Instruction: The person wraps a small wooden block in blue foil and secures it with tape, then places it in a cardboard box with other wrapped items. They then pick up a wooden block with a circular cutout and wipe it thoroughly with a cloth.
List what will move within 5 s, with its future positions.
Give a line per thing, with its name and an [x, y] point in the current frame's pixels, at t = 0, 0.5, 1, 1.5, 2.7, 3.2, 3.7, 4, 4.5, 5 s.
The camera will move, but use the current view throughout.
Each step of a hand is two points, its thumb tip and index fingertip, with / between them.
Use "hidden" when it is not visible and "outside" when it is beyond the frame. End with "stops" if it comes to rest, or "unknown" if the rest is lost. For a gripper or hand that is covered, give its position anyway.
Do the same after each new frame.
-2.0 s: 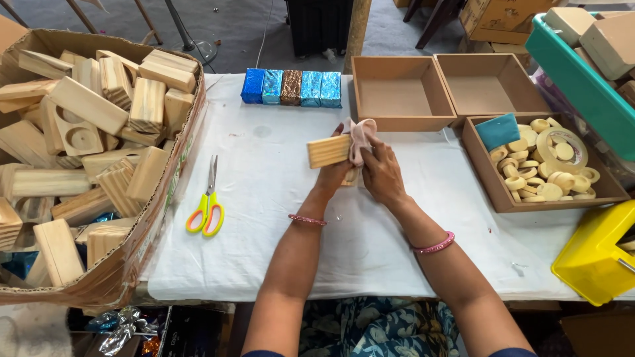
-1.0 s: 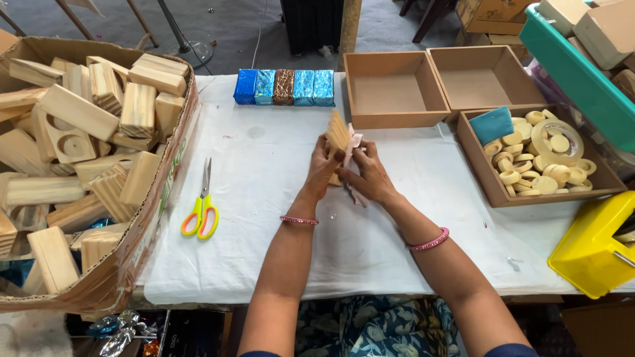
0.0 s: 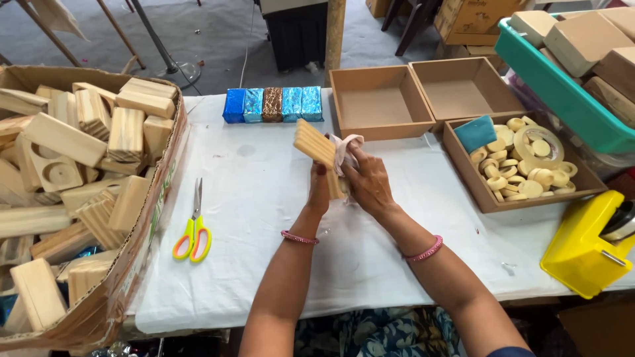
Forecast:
wooden block with swivel lid and round cutouts: [323, 157] [325, 179] [341, 161] [326, 151] [325, 147] [329, 148] [324, 145] [318, 147] [333, 149] [336, 153]
pale pink cloth: [345, 151] [341, 154] [352, 204] [355, 172] [344, 199] [340, 196] [340, 186] [339, 198] [349, 186] [356, 196]
left hand: [329, 165]/[330, 144] [338, 161]/[330, 138] [349, 174]/[337, 139] [326, 156]/[334, 144] [319, 150]/[325, 139] [324, 152]/[330, 141] [319, 151]/[329, 145] [306, 151]/[326, 151] [333, 156]/[332, 147] [335, 160]/[332, 141]
right hand: [346, 174]/[341, 160] [344, 176]/[338, 160] [350, 177]/[351, 158] [352, 169]/[343, 158] [340, 187]/[331, 174] [340, 188]/[334, 175] [339, 175]/[336, 167] [338, 192]/[329, 188] [348, 178]/[344, 161] [351, 181]/[342, 162]

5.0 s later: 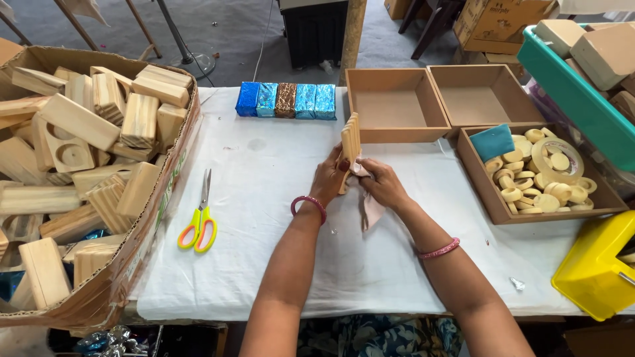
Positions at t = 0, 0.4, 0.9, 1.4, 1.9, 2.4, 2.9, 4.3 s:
wooden block with swivel lid and round cutouts: [349, 151] [354, 153] [335, 142] [336, 141] [344, 147] [343, 148] [309, 146] [330, 157]
pale pink cloth: [367, 195] [361, 195] [364, 177] [350, 188] [358, 195] [362, 163] [353, 181] [366, 145]
left hand: [349, 158]/[346, 138] [358, 161]/[351, 139] [336, 150]/[342, 139] [338, 148]/[341, 140] [345, 154]/[347, 142] [341, 151]/[353, 147] [298, 143]/[322, 132] [347, 157]/[347, 139]
right hand: [362, 179]/[355, 160] [358, 173]/[358, 160] [359, 177]/[351, 173] [355, 182]/[347, 176] [352, 189]/[345, 185] [363, 176]/[363, 153] [358, 182]/[349, 170] [366, 163]/[370, 150]

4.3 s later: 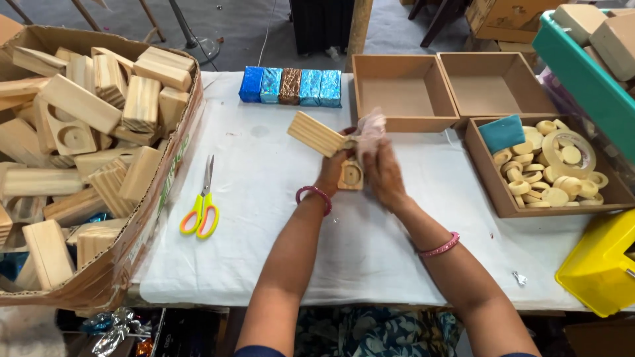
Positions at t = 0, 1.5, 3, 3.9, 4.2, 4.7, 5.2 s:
wooden block with swivel lid and round cutouts: [332, 147] [360, 160] [342, 139] [363, 145] [352, 139] [360, 160] [353, 156]
pale pink cloth: [369, 134] [377, 145] [331, 151] [355, 138] [333, 169] [408, 131] [399, 117]
left hand: [350, 147]/[349, 128] [377, 161]/[373, 162] [323, 135]/[348, 129] [333, 134]/[354, 132] [318, 129]/[358, 137] [342, 137]/[362, 153] [329, 132]/[358, 145]
right hand: [369, 153]/[372, 139] [381, 147]/[375, 160] [337, 183]/[341, 151] [357, 163]/[355, 147] [349, 181]/[340, 175] [395, 148]/[395, 135] [393, 147]/[389, 129]

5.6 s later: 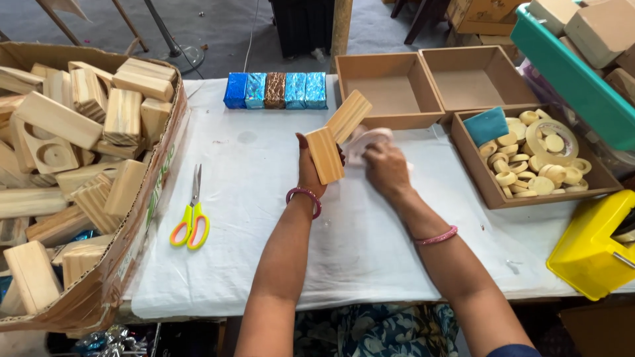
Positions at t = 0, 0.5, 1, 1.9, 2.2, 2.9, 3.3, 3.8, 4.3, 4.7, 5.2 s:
wooden block with swivel lid and round cutouts: [332, 141] [345, 153] [344, 155] [347, 162] [355, 161] [353, 144] [358, 165] [354, 158] [313, 141] [354, 136] [329, 134]
pale pink cloth: [367, 143] [381, 129] [387, 126] [369, 131] [402, 124] [341, 159] [370, 143] [366, 159] [335, 178] [338, 156] [345, 178]
left hand: [297, 134]/[333, 137] [313, 134]/[345, 143] [317, 135]/[347, 145] [331, 140]/[354, 150] [338, 142]/[358, 156] [326, 143]/[351, 142] [356, 153]/[360, 149] [350, 151]/[353, 145] [277, 141]/[313, 136] [320, 138]/[341, 135] [290, 136]/[325, 129]
right hand: [371, 158]/[363, 152] [369, 150]/[367, 131] [374, 147]/[374, 125] [363, 155]/[362, 135] [391, 139]/[395, 123] [342, 184]/[328, 173] [374, 156]/[368, 148] [371, 153]/[368, 148] [344, 179]/[341, 173] [337, 174]/[335, 154] [331, 197]/[336, 196]

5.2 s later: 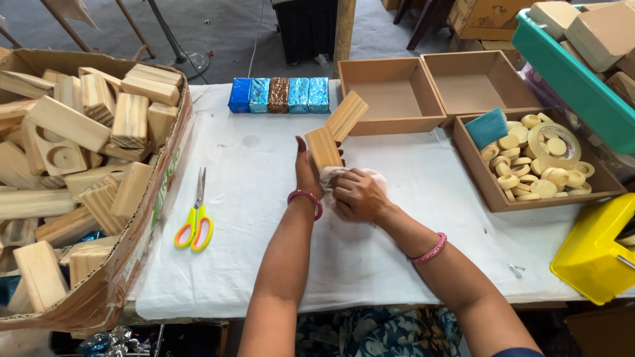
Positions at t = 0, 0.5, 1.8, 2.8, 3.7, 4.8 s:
wooden block with swivel lid and round cutouts: [331, 136] [344, 155] [338, 161] [336, 154] [356, 150] [333, 132]
pale pink cloth: [347, 179] [394, 148] [359, 152] [348, 165] [381, 151] [344, 176]
left hand: [293, 138]/[328, 131] [315, 136]/[342, 145] [320, 139]/[337, 138] [323, 136]/[340, 138] [350, 146]/[365, 159] [325, 140]/[335, 137]
right hand: [333, 198]/[338, 197] [409, 132]/[404, 123] [335, 191]/[334, 154] [344, 175]/[340, 164] [388, 152]/[384, 141] [343, 171]/[344, 149]

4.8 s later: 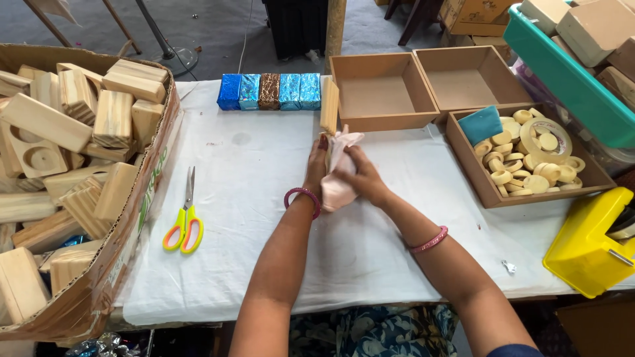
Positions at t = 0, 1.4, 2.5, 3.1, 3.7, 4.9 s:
wooden block with swivel lid and round cutouts: [328, 127] [309, 125] [310, 125] [308, 126] [324, 125] [341, 130]
pale pink cloth: [340, 171] [330, 165] [331, 166] [332, 160] [350, 161] [349, 160]
left hand: [320, 135]/[331, 132] [299, 132]/[317, 129] [303, 133]/[318, 129] [303, 133]/[322, 131] [313, 134]/[327, 135] [340, 142]/[344, 142]
right hand: [340, 166]/[340, 143] [331, 182]/[327, 162] [333, 187]/[328, 161] [335, 182]/[327, 162] [341, 182]/[334, 176] [347, 172]/[347, 152]

